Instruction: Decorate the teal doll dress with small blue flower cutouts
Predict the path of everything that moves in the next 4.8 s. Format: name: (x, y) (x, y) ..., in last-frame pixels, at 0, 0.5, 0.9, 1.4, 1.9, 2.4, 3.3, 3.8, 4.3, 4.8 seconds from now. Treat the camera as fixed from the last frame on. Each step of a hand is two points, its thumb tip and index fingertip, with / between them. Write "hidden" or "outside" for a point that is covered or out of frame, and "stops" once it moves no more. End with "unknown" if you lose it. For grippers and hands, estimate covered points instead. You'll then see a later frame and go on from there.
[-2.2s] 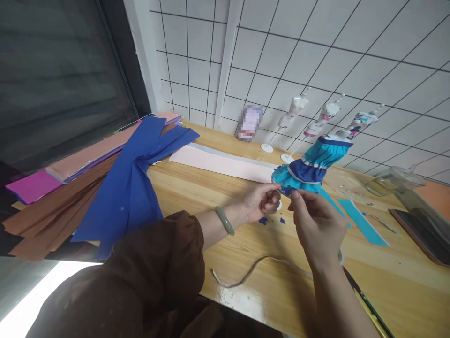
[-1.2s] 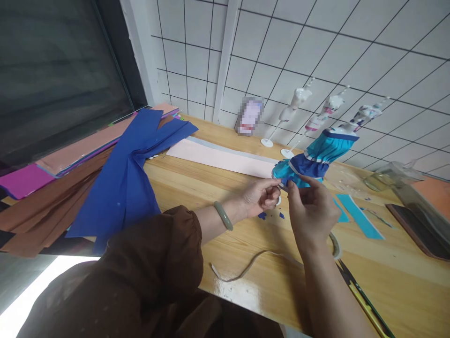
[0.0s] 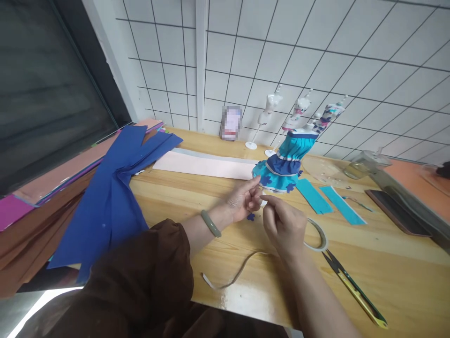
tiny blue paper scrap: (270, 214) (270, 214) (270, 214) (270, 214) (270, 214) (270, 214) (268, 213) (303, 176) hidden hidden
left hand: (261, 178)/(255, 196) (268, 182)/(256, 192) (262, 185)/(253, 196) (267, 190)/(259, 196) (263, 189)/(258, 191) (254, 206)/(253, 209) (255, 202)/(251, 208) (254, 201)/(252, 204) (254, 200)/(252, 203) (254, 206)/(252, 210)
right hand: (269, 205)/(260, 199) (264, 210)/(254, 205) (260, 215)/(248, 211) (254, 219)/(242, 216) (243, 234)/(236, 238) (216, 267)/(221, 273) (272, 212)/(271, 218) (304, 177)/(304, 180) (321, 177)/(318, 176) (344, 295)/(334, 283)

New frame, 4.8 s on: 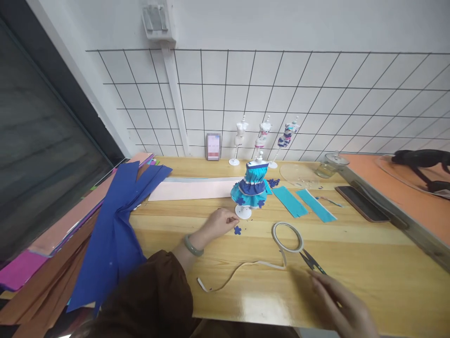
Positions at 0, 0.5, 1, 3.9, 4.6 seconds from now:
right hand: (313, 288)/(308, 278) (284, 296)/(287, 314) (283, 296)/(287, 316) unknown

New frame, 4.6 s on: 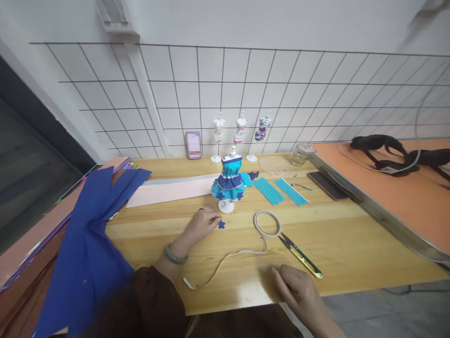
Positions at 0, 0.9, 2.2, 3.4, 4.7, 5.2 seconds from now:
yellow-handled thread snips: (299, 254) (299, 254) (299, 254) (299, 254) (285, 257) (276, 253)
white tape strip trailing from a roll: (231, 253) (263, 249) (265, 249) (265, 250) (262, 243) (263, 245)
left hand: (221, 219)/(223, 223) (264, 253)/(259, 255) (272, 250)/(268, 253) (268, 251)/(271, 252) (262, 248)/(268, 243) (265, 250)/(270, 245)
right hand: (274, 274)/(282, 294) (275, 267)/(283, 286) (271, 256)/(269, 255) (274, 253)/(273, 255) (286, 262)/(280, 260) (278, 255)/(272, 258)

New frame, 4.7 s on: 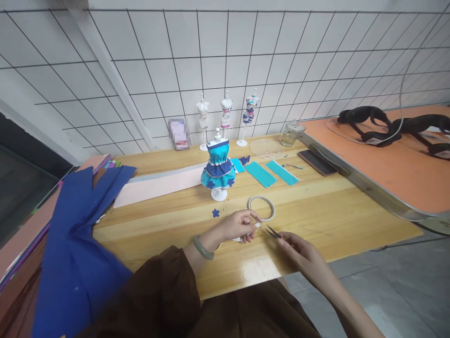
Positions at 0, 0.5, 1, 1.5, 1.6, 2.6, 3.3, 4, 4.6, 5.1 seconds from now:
yellow-handled thread snips: (278, 237) (270, 234) (272, 234) (272, 234) (272, 234) (271, 232) (273, 232) (273, 230) (299, 221) (299, 225)
white tape strip trailing from a roll: (257, 226) (257, 228) (258, 228) (259, 229) (259, 229) (259, 229) (259, 230) (259, 230) (261, 234) (245, 243)
tiny piece of white tape: hidden hidden hidden hidden hidden hidden hidden (264, 222) (262, 210) (264, 210)
left hand: (256, 231)/(262, 225) (259, 233)/(264, 227) (261, 234)/(265, 230) (260, 235)/(265, 230) (260, 235)/(265, 230) (261, 235)/(265, 229) (261, 235)/(266, 228) (262, 235)/(268, 225) (261, 235)/(264, 212) (256, 226)/(266, 213)
right hand: (280, 241)/(274, 239) (272, 236)/(267, 239) (274, 234)/(271, 245) (273, 235)/(269, 243) (273, 234)/(269, 243) (273, 236)/(268, 239) (275, 236)/(268, 235) (275, 235)/(269, 234) (298, 225)/(301, 220) (290, 223)/(288, 217)

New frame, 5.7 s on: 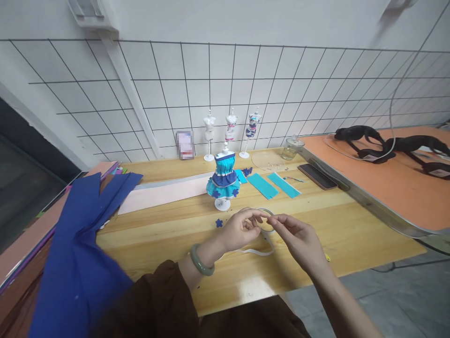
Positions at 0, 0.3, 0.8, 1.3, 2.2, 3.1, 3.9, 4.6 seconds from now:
tiny piece of white tape: (269, 217) (270, 218) (269, 222) (264, 222) (253, 224) (245, 198) (242, 183) (236, 175)
left hand: (262, 230)/(270, 218) (262, 230)/(271, 220) (259, 230)/(266, 216) (235, 195)/(235, 189) (228, 172)/(210, 148) (227, 173)/(212, 149) (229, 175)/(216, 149) (230, 178)/(224, 152)
right hand: (271, 221)/(266, 223) (272, 222)/(269, 224) (272, 223)/(270, 227) (267, 224)/(263, 227) (258, 234)/(251, 226) (250, 207)/(244, 200) (245, 192)/(244, 186) (238, 179)/(238, 179)

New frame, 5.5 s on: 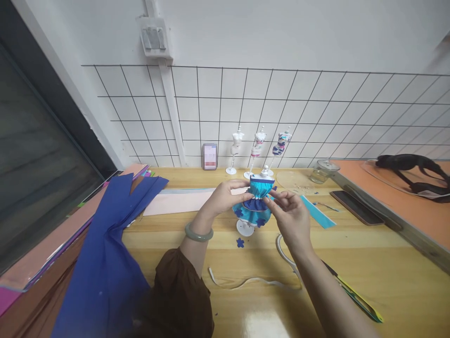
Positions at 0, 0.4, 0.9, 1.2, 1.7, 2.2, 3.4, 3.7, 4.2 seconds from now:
left hand: (254, 196)/(258, 184) (257, 195)/(262, 189) (256, 199)/(260, 191) (257, 196)/(259, 191) (257, 195)/(262, 193) (257, 196)/(262, 191) (257, 199)/(261, 191) (259, 205)/(262, 189) (261, 203)/(254, 170)
right hand: (267, 199)/(278, 198) (265, 198)/(274, 200) (265, 199)/(274, 200) (264, 199)/(273, 200) (266, 199)/(274, 200) (271, 204)/(278, 203) (267, 208)/(261, 207) (269, 210)/(265, 209) (272, 206)/(268, 197)

